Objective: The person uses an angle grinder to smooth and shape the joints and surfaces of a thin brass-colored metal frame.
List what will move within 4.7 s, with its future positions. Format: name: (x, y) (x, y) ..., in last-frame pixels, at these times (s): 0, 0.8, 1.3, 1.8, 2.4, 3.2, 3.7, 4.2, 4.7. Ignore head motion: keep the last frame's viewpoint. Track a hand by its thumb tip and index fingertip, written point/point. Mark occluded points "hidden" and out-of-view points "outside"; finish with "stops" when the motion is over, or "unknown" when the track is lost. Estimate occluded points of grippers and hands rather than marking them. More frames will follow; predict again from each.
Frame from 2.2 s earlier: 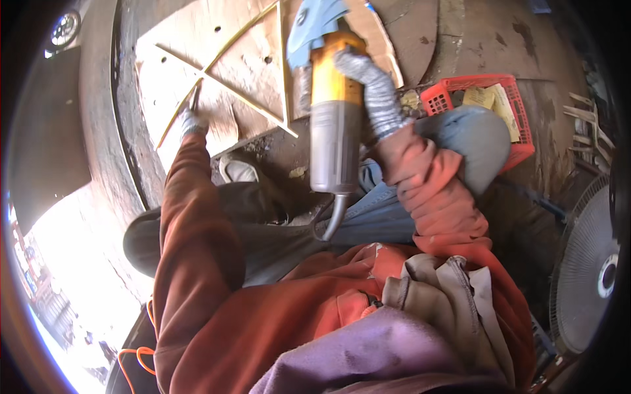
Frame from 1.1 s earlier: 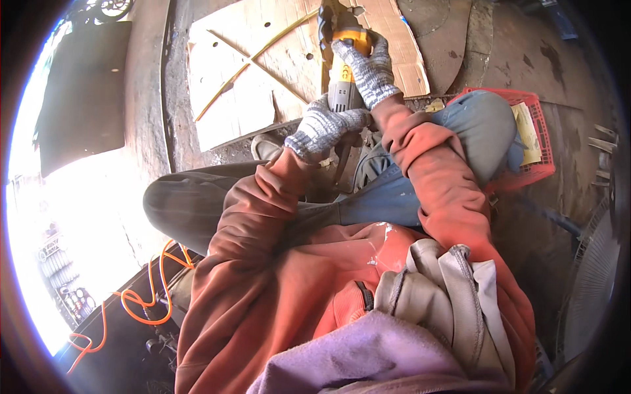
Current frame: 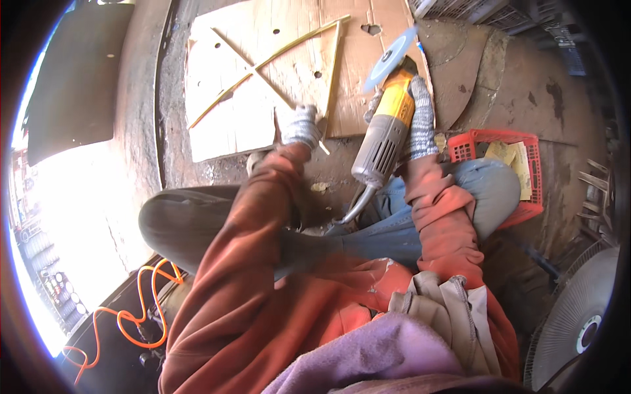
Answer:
yellow and grey angle grinder: (393, 108) (401, 111) (377, 106) (342, 143) (283, 152) (234, 173) (240, 169) (244, 166) (245, 163)
thin brass-colored metal frame: (266, 69) (265, 62) (185, 57) (192, 54) (179, 60) (191, 80) (207, 71) (211, 81) (211, 61)
left hand: (324, 120)/(313, 113) (322, 132)/(314, 118) (87, 83)/(124, 36) (62, 77)/(77, 53) unknown
right hand: (418, 78)/(384, 89) (426, 79)/(391, 89) (405, 68)/(366, 79) (343, 101)/(328, 122) (258, 125)/(261, 108) (216, 169)/(227, 137) (220, 157)/(230, 129) (225, 146)/(237, 122) (224, 143)/(236, 121)

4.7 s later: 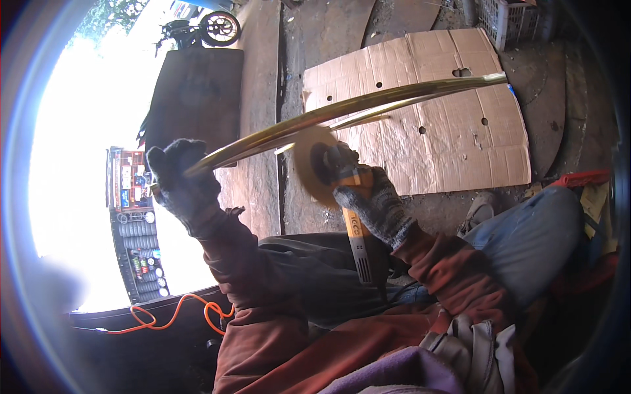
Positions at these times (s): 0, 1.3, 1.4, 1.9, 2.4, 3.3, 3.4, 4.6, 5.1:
yellow and grey angle grinder: (352, 212) (348, 213) (352, 213) (439, 180) (392, 201) (401, 183) (403, 183) (398, 182) (392, 176)
thin brass-colored metal frame: (325, 120) (312, 129) (307, 126) (306, 92) (324, 95) (295, 108) (297, 108) (311, 92) (323, 86)
left hand: (149, 157)/(177, 144) (159, 151)/(176, 143) (174, 129)/(177, 128) (180, 63)/(189, 61) (206, 5)/outside outside outside outside (226, 4)/outside
right hand: (336, 194)/(348, 175) (333, 195)/(334, 186) (340, 196)/(341, 185) (448, 153)/(438, 164) (377, 199)/(392, 165) (377, 194)/(407, 151) (379, 192)/(409, 150) (376, 190)/(405, 154) (371, 185)/(395, 152)

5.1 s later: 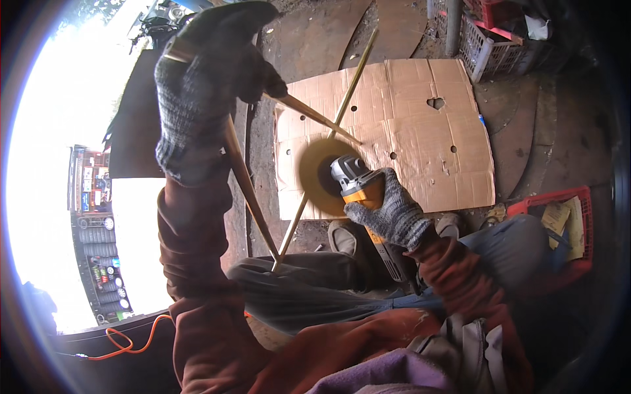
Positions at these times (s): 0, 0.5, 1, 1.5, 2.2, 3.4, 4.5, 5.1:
yellow and grey angle grinder: (368, 202) (369, 198) (356, 210) (359, 201) (423, 214) (382, 215) (382, 192) (385, 182)
thin brass-colored metal frame: (327, 124) (324, 116) (316, 115) (312, 133) (299, 130) (221, 185) (236, 188) (227, 183)
left hand: (246, 19)/(261, 13) (209, 50)/(240, 20) (196, 49)/(209, 29) (166, 76)/(190, 50) (256, 3)/(259, 15) (141, 122)/(184, 121) (176, 102)/(199, 102) (143, 124)/(180, 122)
right hand: (349, 211)/(370, 179) (351, 203)/(371, 176) (339, 218)/(359, 189) (342, 200)/(356, 178) (418, 197)/(426, 179) (376, 237)/(384, 186) (368, 212)/(381, 162) (370, 198)/(380, 157)

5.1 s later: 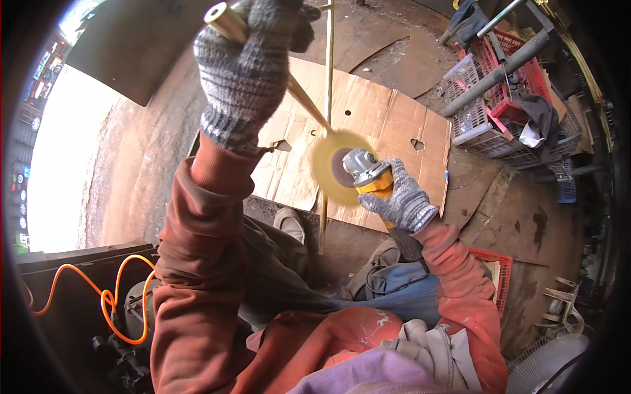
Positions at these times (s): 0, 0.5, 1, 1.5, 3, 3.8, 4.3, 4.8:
yellow and grey angle grinder: (379, 191) (372, 190) (370, 200) (386, 209) (396, 197) (392, 194) (387, 188) (379, 194)
thin brass-colored metal frame: (325, 122) (326, 114) (325, 116) (345, 138) (352, 151) (347, 130) (341, 119) (344, 113)
left hand: outside/(310, 16) outside/(266, 21) outside/(266, 21) (456, 52)/(415, 51) (480, 94)/(478, 83) (415, 56)/(393, 59) (350, 20)/(354, 24) (282, 14)/(313, 13)
right hand: (361, 200)/(380, 168) (358, 193)/(370, 171) (354, 204)/(367, 179) (372, 224)/(396, 186) (380, 211)/(407, 175) (375, 204)/(396, 172) (373, 190)/(383, 169) (369, 183)/(372, 169)

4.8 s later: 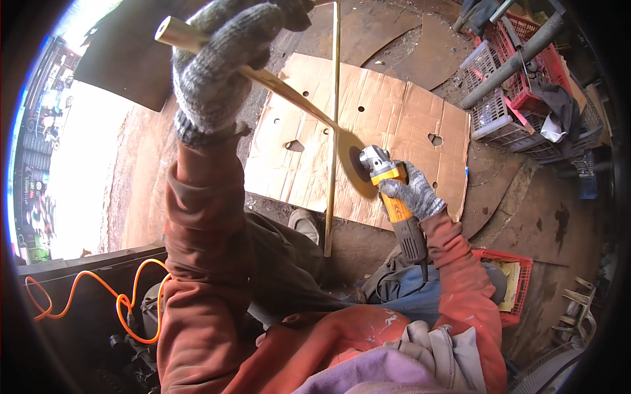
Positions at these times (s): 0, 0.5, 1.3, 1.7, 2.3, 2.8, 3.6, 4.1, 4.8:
yellow and grey angle grinder: (392, 195) (390, 206) (400, 208) (399, 216) (400, 216) (397, 214) (397, 205) (403, 205) (391, 199)
thin brass-colored metal frame: (329, 121) (332, 133) (320, 65) (310, 52) (339, 153) (332, 84) (323, 90) (359, 155) (346, 137)
left hand: (246, 24)/(285, 15) (341, 8)/(351, 17) (495, 81)/(472, 69) (487, 77)/(469, 65) (476, 68)/(465, 60) (518, 136)/(493, 87) (509, 133)/(482, 85) (491, 107)/(471, 83) (292, 44)/(302, 40)
right hand: (381, 185)/(385, 169) (374, 218)/(393, 183) (382, 225)/(412, 183) (383, 232)/(412, 190) (384, 232)/(409, 192) (382, 230)/(415, 186) (385, 222)/(417, 177) (385, 221)/(418, 180) (374, 204)/(393, 176)

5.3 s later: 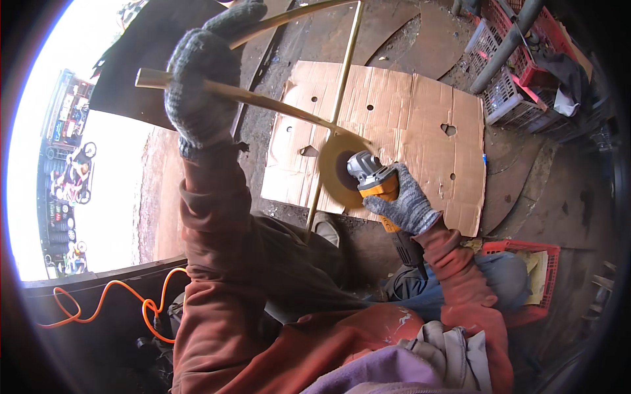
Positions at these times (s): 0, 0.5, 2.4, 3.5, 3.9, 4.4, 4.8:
yellow and grey angle grinder: (382, 194) (373, 205) (397, 203) (362, 208) (341, 209) (339, 199) (337, 192)
thin brass-colored metal frame: (325, 123) (326, 123) (350, 39) (284, 120) (270, 131) (275, 127) (277, 126)
left hand: (183, 49)/(207, 46) (199, 39)/(217, 46) (493, 101)/(472, 57) (151, 78)/(173, 68) (161, 98)/(174, 97) (151, 88)/(170, 84) (178, 82)/(180, 84)
right hand: (365, 203)/(380, 174) (359, 221)/(380, 182) (379, 220)/(411, 180) (347, 213)/(359, 196) (326, 212)/(337, 196) (323, 201)/(335, 187) (322, 194)/(332, 180)

